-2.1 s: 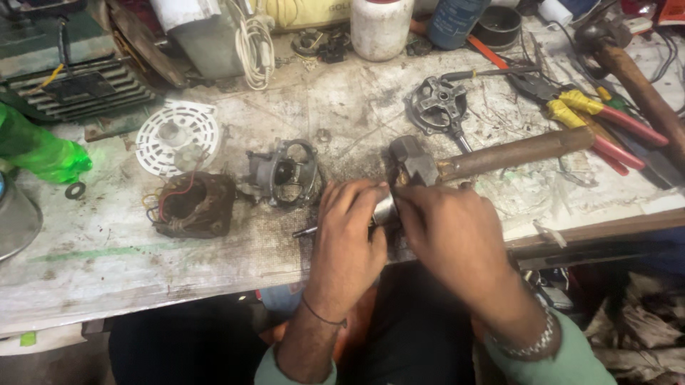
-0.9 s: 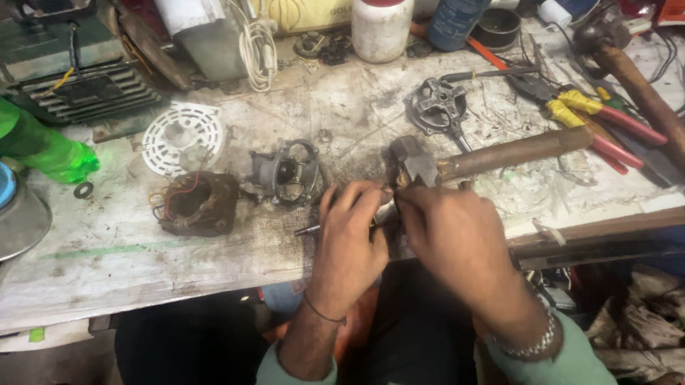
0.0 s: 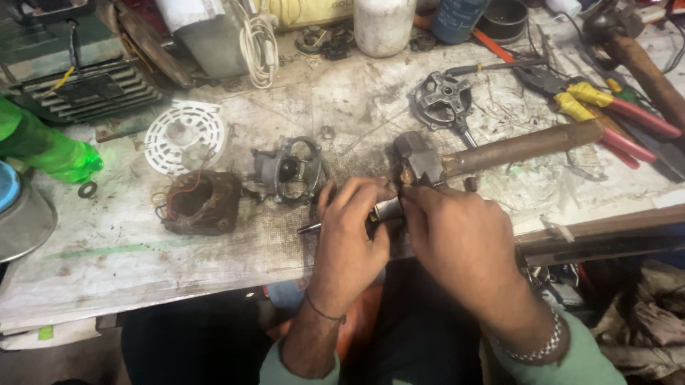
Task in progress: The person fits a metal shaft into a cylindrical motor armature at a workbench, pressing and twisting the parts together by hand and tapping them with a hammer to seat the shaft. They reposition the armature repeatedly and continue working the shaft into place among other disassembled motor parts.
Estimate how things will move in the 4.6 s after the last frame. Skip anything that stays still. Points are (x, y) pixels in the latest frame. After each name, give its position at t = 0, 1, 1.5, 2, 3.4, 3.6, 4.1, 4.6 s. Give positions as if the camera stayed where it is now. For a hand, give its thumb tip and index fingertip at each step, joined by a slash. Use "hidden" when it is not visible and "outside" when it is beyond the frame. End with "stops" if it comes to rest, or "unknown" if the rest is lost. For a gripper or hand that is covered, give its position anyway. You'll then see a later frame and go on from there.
small dark sandpaper piece: (402, 199) (396, 186) (400, 196) (401, 197) (399, 193) (401, 198) (401, 194) (398, 190)
left hand: (381, 226)/(388, 195) (392, 222)/(386, 182) (383, 223)/(387, 190) (385, 221)/(388, 191) (390, 225)/(387, 192) (385, 225)/(384, 178) stops
right hand: (406, 196)/(407, 190) (403, 182)/(405, 176) (407, 191)/(408, 186) (411, 191)/(411, 186) (406, 192)/(410, 186) (410, 199)/(411, 195) (409, 195)/(410, 189) (407, 194)/(406, 188)

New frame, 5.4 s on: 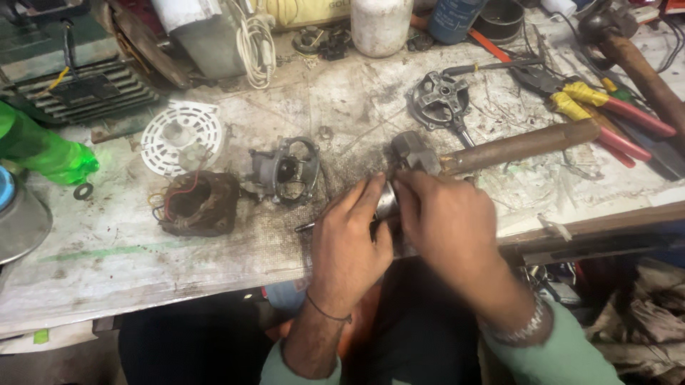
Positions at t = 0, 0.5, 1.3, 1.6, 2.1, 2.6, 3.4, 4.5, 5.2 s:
small dark sandpaper piece: (395, 185) (402, 196) (399, 192) (408, 198) (403, 187) (408, 196) (413, 193) (409, 198) (415, 198)
left hand: (382, 225)/(378, 173) (385, 220)/(379, 176) (389, 220)/(380, 176) (393, 217)/(377, 174) (399, 215)/(377, 168) (395, 220)/(381, 178) (394, 210)/(377, 176) (400, 216)/(380, 174) (403, 209)/(382, 178)
right hand: (401, 186)/(404, 182) (411, 200)/(413, 191) (408, 181)/(410, 178) (410, 182)/(412, 174) (407, 188)/(408, 178) (411, 185)/(410, 180) (417, 177)/(416, 171) (411, 190)/(411, 180) (416, 189)/(417, 181)

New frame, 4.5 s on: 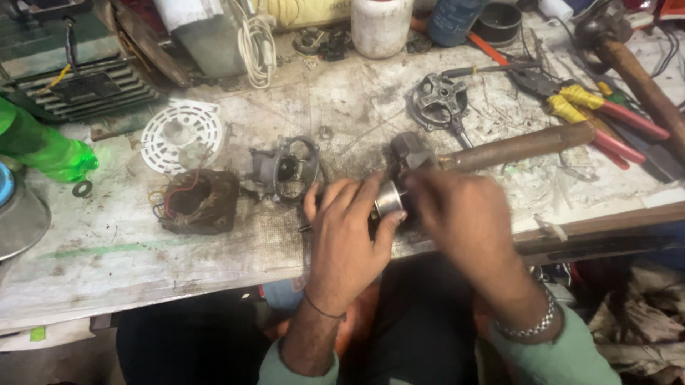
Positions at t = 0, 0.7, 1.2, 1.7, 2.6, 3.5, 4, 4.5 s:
small dark sandpaper piece: (408, 198) (414, 197) (418, 185) (415, 188) (415, 197) (399, 200) (407, 204) (416, 185)
left hand: (399, 215)/(379, 173) (402, 208)/(382, 178) (399, 208)/(380, 182) (397, 207)/(377, 182) (393, 203)/(372, 184) (393, 227)/(378, 193) stops

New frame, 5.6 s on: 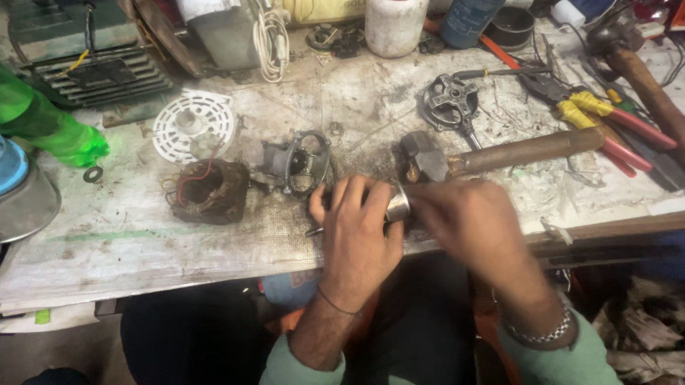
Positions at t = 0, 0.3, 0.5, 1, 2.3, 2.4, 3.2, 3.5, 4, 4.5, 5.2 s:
small dark sandpaper piece: (410, 199) (413, 198) (412, 197) (417, 198) (415, 195) (415, 198) (420, 190) (409, 193) stops
left hand: (397, 219)/(390, 193) (407, 222)/(388, 189) (408, 219)/(389, 182) (408, 218)/(389, 184) (403, 219)/(392, 182) (402, 221)/(390, 186) (405, 223)/(391, 191) (401, 222)/(390, 195) (403, 223)/(393, 190) (405, 210)/(391, 180) (405, 210)/(389, 177)

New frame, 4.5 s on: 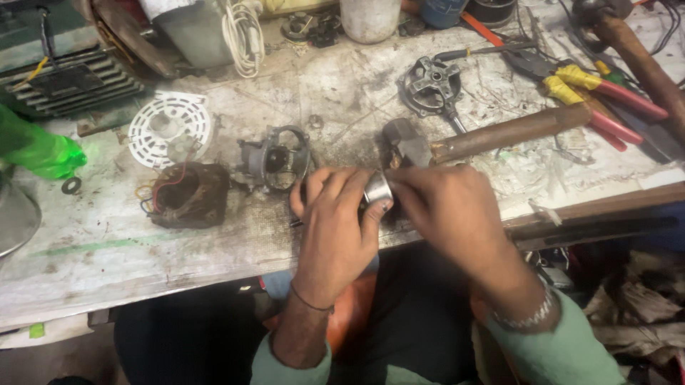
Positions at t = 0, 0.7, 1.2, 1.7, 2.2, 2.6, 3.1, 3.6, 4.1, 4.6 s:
motor armature with shaft: (370, 194) (371, 191) (370, 191) (369, 190) (357, 199) stops
small dark sandpaper piece: (390, 182) (392, 183) (392, 185) (391, 183) (370, 181) (375, 189) (370, 175) (372, 178) (371, 176) (372, 184)
left hand: (387, 202)/(372, 172) (388, 202)/(370, 169) (386, 203)/(370, 170) (386, 203)/(368, 170) (367, 209)/(364, 163) (363, 210)/(362, 166) stops
right hand: (395, 188)/(394, 176) (396, 189)/(393, 177) (398, 186)/(393, 178) (398, 189)/(396, 178) (373, 190)/(379, 177) (376, 187)/(383, 181) (375, 184)/(381, 177) (374, 184)/(378, 175) (376, 185)/(382, 178) (376, 189)/(382, 181)

